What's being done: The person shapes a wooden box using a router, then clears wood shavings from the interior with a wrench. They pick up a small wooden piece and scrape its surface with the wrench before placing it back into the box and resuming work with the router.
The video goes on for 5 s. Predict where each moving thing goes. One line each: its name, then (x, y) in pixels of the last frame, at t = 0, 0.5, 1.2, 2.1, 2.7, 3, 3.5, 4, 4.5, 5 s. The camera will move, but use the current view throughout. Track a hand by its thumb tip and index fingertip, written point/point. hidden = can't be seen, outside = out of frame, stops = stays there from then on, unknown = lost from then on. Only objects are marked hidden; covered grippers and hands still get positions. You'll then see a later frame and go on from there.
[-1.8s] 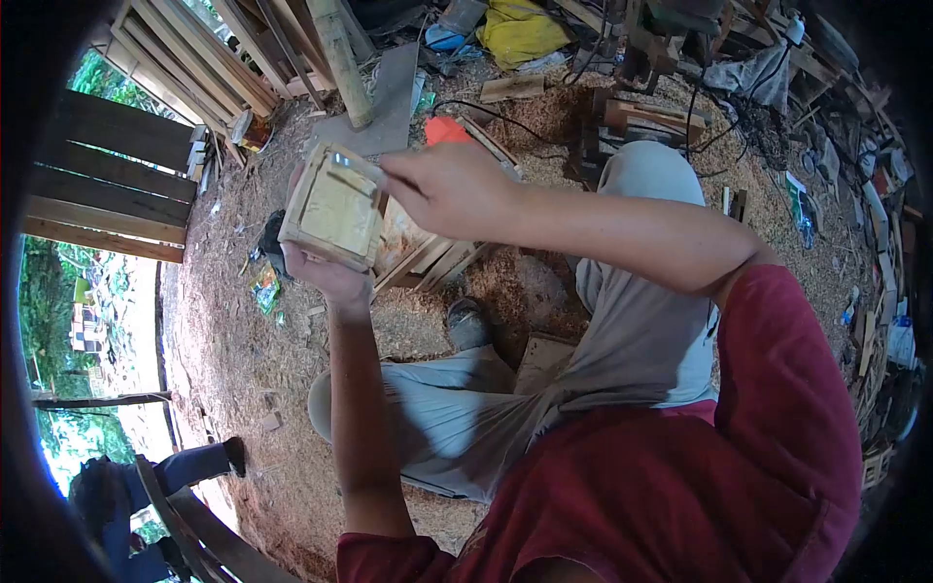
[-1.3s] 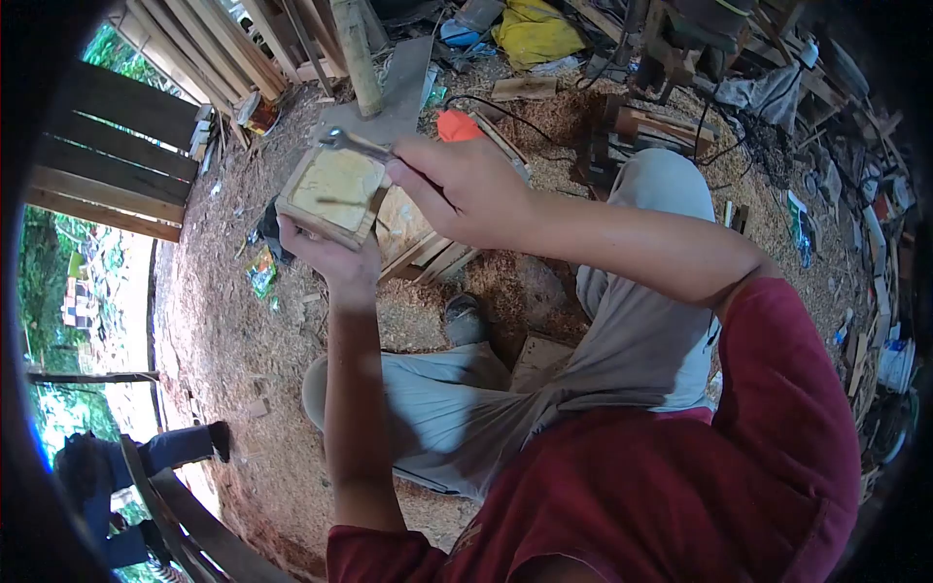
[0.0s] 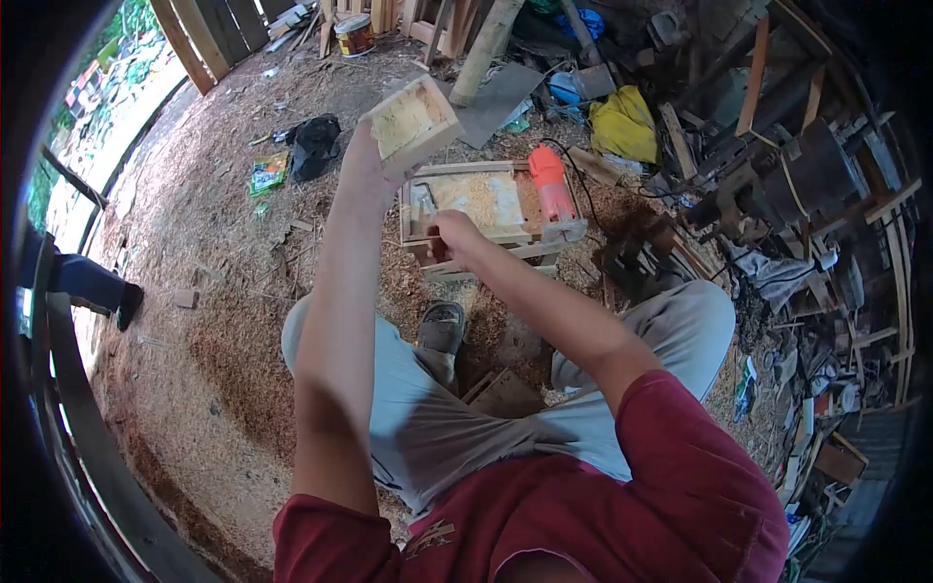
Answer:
small square wooden box: (413, 125) (420, 115) (460, 113) (415, 117) (474, 118) (494, 113) (503, 138) (502, 186) (505, 195) (505, 195)
left hand: (375, 114)/(393, 114) (408, 118)/(407, 116) (451, 125)/(431, 94) (413, 115)/(375, 88) (443, 107)/(445, 110) (475, 103)/(475, 105) (485, 132)/(476, 133) (489, 182)/(473, 182) (467, 177)/(463, 178) (492, 165)/(499, 156)
right hand: (431, 221)/(429, 228) (461, 190)/(456, 197) (494, 125)/(499, 93) (493, 137)/(460, 83) (497, 112)/(504, 89) (512, 112)/(507, 110) (528, 97)/(518, 115) (550, 125)/(545, 134) (569, 163)/(562, 160) (567, 181)/(566, 176)

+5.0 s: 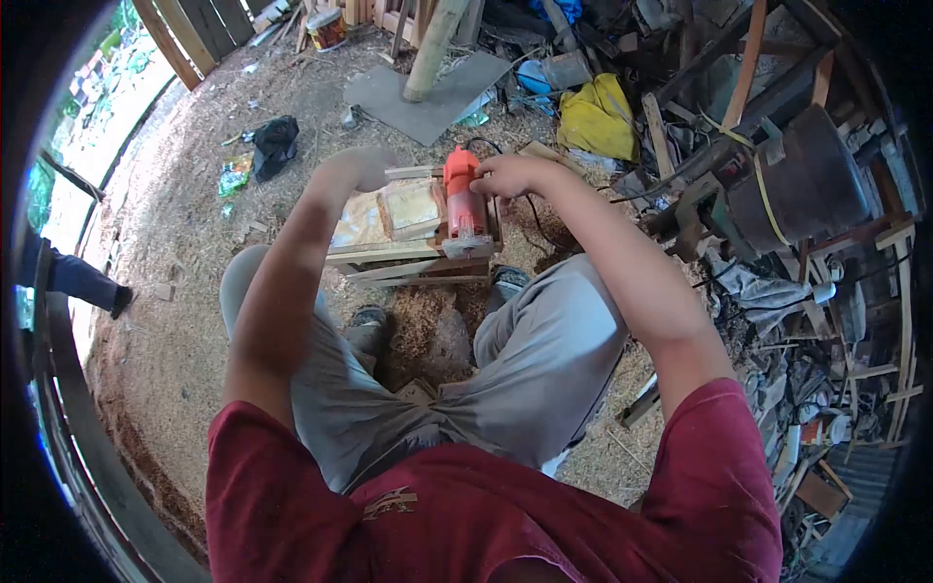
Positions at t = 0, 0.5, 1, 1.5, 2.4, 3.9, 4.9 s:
small square wooden box: (411, 208) (411, 208) (411, 208) (411, 208) (411, 200) (432, 218) (432, 218)
orange trim router: (464, 197) (464, 197) (464, 197) (461, 191) (477, 140) (541, 122) (431, 204)
left hand: (376, 181)/(393, 167) (362, 206)/(377, 159) (376, 146)/(386, 123) (402, 240)/(392, 189) (398, 225)/(387, 168) (393, 145)/(386, 109) (430, 118)/(445, 141)
right hand: (470, 191)/(479, 182) (480, 188)/(496, 185) (469, 198)/(489, 190) (445, 208)/(473, 197) (461, 139)/(471, 133) (514, 112)/(527, 105) (411, 234)/(418, 212)

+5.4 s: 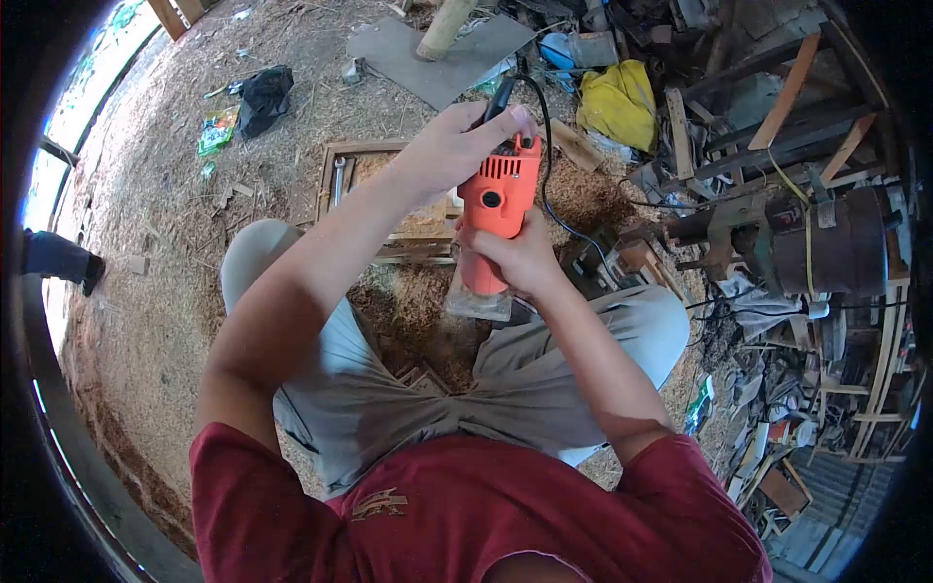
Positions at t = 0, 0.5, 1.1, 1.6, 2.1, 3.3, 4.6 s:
orange trim router: (496, 211) (505, 213) (484, 211) (493, 226) (480, 232) (479, 231) (470, 235)
left hand: (521, 113)/(527, 136) (547, 184)/(528, 128) (531, 138)/(511, 131) (527, 150)/(510, 151) (514, 148)/(505, 152) (517, 154)/(495, 157) (509, 157)/(495, 156)
right hand: (466, 234)/(469, 212) (485, 235)/(485, 201) (459, 223)/(463, 199) (471, 233)/(465, 216) (466, 241)/(447, 227) (450, 242)/(454, 229) (446, 252)/(446, 228)

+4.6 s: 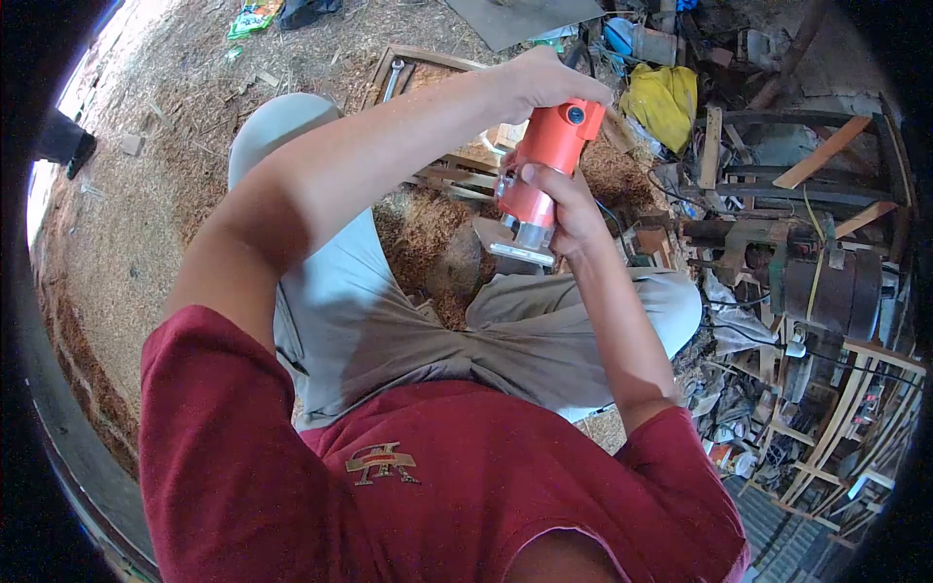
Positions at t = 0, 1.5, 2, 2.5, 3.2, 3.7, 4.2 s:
small square wooden box: (501, 140) (508, 110) (515, 119) (520, 120) (535, 125) stops
orange trim router: (545, 163) (585, 108) (579, 107) (588, 106) (625, 137) (528, 159) (510, 157)
left hand: (607, 105)/(586, 100) (471, 143)/(501, 66) (489, 152)/(507, 65) (492, 157)/(511, 68) (566, 66)/(546, 47) (593, 108)/(565, 109) (566, 97)/(543, 102)
right hand: (525, 169)/(518, 150) (546, 101)/(571, 87) (544, 102)/(567, 85) (555, 96)/(582, 78) (623, 121)/(603, 119) (520, 139)/(501, 143) (491, 147)/(483, 147)

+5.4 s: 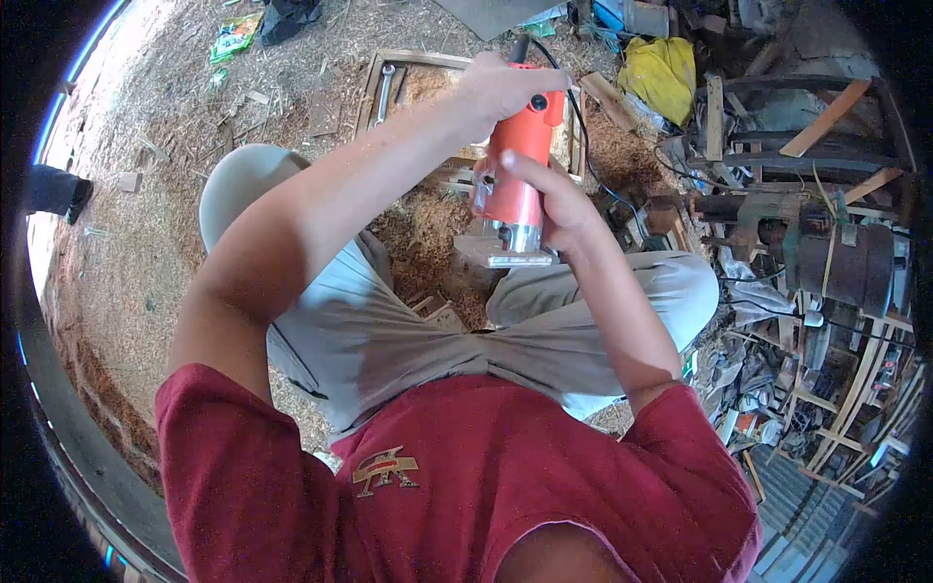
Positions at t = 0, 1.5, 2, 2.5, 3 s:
small square wooden box: (537, 119) (537, 119) (530, 108) (521, 106) (514, 104)
orange trim router: (520, 157) (707, 68) (597, 89) (569, 88) (562, 95)
left hand: (569, 91)/(534, 96) (479, 79)/(485, 39) (508, 141)/(517, 63) (502, 142)/(507, 64) (494, 135)/(509, 59)
right hand: (502, 158)/(488, 155) (673, 64)/(671, 46) (563, 102)/(585, 65) (540, 106)/(566, 64) (537, 111)/(558, 69)

